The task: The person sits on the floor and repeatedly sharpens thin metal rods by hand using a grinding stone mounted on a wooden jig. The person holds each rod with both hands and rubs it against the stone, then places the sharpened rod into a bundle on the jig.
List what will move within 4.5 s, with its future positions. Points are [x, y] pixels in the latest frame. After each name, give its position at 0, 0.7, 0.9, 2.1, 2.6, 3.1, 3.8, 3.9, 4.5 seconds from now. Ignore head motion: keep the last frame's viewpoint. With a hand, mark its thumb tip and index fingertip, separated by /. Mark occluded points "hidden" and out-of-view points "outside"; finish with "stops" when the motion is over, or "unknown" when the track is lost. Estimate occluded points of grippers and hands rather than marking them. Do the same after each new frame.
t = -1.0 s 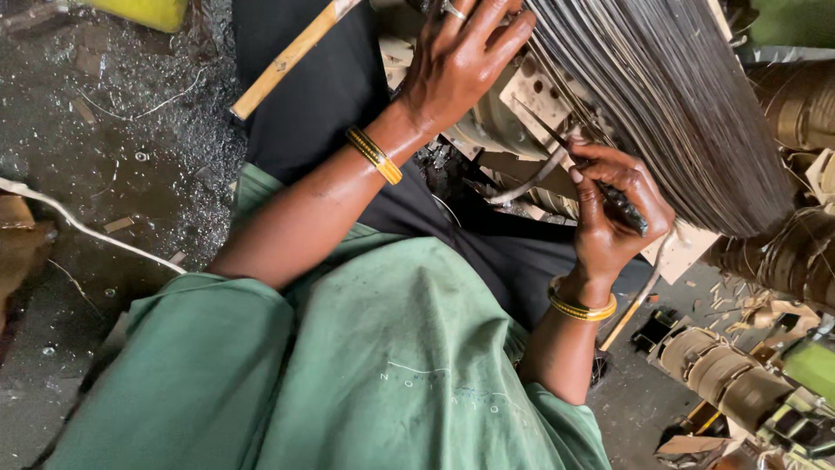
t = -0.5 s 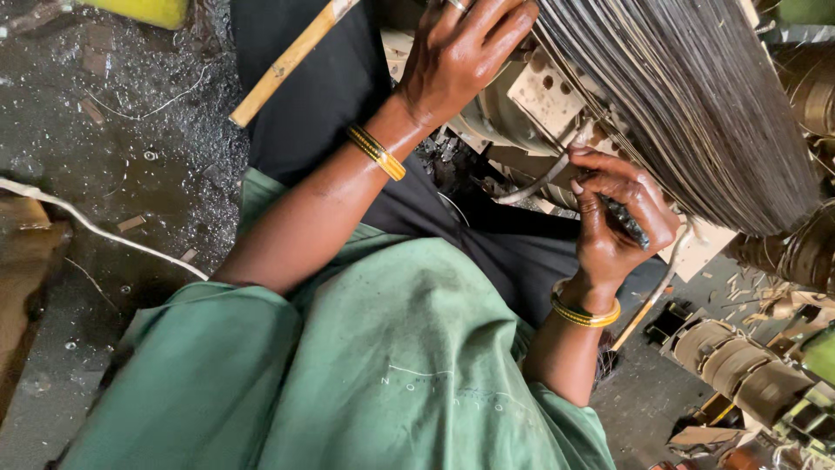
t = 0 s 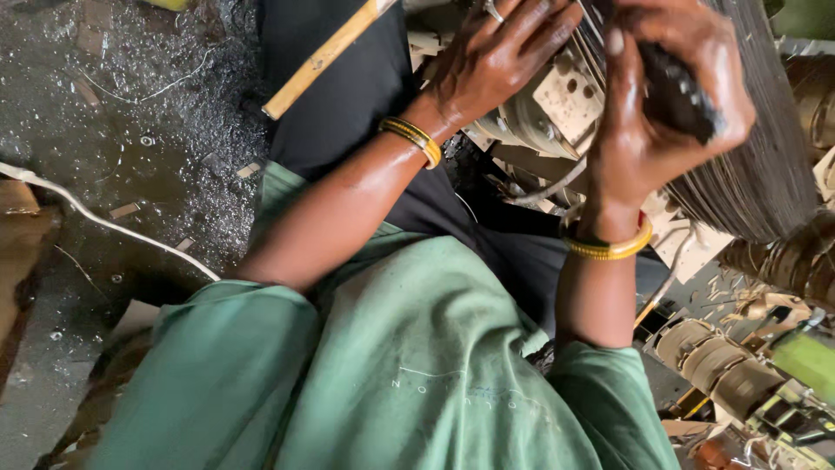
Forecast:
black-handled knife tool: [663, 78] [605, 22] outside [602, 193] hidden hidden hidden hidden hidden
bent grey paper-wrapped rod: [564, 181] [564, 181] [564, 181] [564, 181] [564, 181] [564, 181] [564, 181] [564, 181] [529, 162]
left hand: [540, 41]/[573, 9] [582, 51]/outside [585, 54]/[588, 10] unknown
right hand: [626, 28]/[636, 42] outside outside [574, 157]/[584, 160] unknown

